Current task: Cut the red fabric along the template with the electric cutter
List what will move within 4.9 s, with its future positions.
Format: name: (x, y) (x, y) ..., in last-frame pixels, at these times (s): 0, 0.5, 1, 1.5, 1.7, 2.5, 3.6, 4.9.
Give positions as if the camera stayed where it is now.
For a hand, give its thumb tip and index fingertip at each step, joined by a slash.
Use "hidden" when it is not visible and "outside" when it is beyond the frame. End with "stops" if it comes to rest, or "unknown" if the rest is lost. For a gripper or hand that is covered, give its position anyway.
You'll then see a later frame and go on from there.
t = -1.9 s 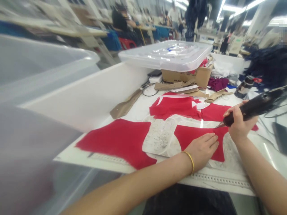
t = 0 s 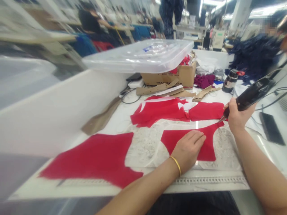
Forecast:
black electric cutter: (250, 97) (249, 93) (245, 106) stops
red fabric piece: (191, 142) (197, 145) (175, 161) (142, 156) (70, 157) hidden (96, 158) (96, 158)
red fabric piece: (206, 111) (206, 111) (206, 111) (206, 111) (206, 111) (206, 111) (211, 112) (197, 133)
left hand: (199, 142)/(206, 137) (181, 134)/(180, 137) (157, 162)/(151, 172) (102, 164)/(111, 157) (28, 159)/(52, 158) unknown
right hand: (230, 96)/(241, 94) (234, 98)/(255, 91) (190, 127)/(183, 126) (181, 122)/(181, 125) (140, 152)/(136, 162) (196, 139)/(194, 138) (206, 129)/(204, 129) (207, 128)/(203, 128)

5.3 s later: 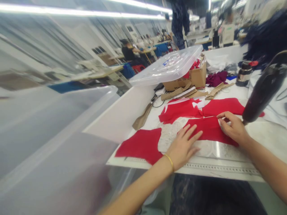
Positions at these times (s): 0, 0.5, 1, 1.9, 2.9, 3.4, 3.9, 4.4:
red fabric piece: (207, 129) (201, 134) (200, 134) (202, 134) stops
left hand: (197, 145)/(200, 132) (210, 164)/(211, 141) (212, 158)/(209, 137) (218, 156)/(211, 135) (188, 113)/(188, 111) (176, 134)/(180, 137) (177, 139)/(183, 139) (175, 141)/(185, 136)
right hand: (220, 119)/(217, 119) (219, 129)/(217, 130) (247, 139)/(244, 136) (207, 118)/(207, 118) (206, 114)/(207, 116) (234, 138)/(233, 141) (244, 144)/(241, 145) (244, 145)/(241, 146)

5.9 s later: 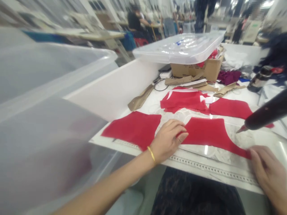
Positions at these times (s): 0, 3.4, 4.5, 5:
black electric cutter: (268, 112) hidden (201, 108) (199, 118)
left hand: (187, 135)/(187, 133) (225, 161)/(221, 137) unknown

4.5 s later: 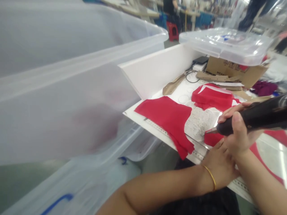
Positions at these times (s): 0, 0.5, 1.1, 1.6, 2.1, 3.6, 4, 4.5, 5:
black electric cutter: (256, 117) (248, 128) (259, 133) (283, 102) (272, 100) outside outside outside outside
right hand: (234, 113)/(242, 106) (235, 119)/(245, 110) (248, 123)/(259, 114) (256, 96)/(263, 98) (245, 96)/(252, 96) (265, 100)/(269, 100) (267, 100)/(266, 105) (279, 105)/(283, 106) outside

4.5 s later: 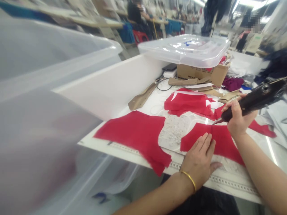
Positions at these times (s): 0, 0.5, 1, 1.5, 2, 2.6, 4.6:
black electric cutter: (253, 100) (263, 102) (274, 104) (258, 122) (242, 132) (247, 136) (270, 133)
left hand: (224, 164)/(214, 141) (223, 164)/(214, 140) (219, 161)/(217, 136) (185, 150)/(199, 136) (181, 153)/(197, 137) (181, 153)/(198, 137) (202, 145)/(215, 138)
right hand: (233, 100)/(239, 99) (244, 100)/(248, 101) (248, 100)/(254, 103) (230, 122)/(230, 125) (210, 134)/(219, 121) (226, 132)/(234, 123) (242, 132)/(242, 138)

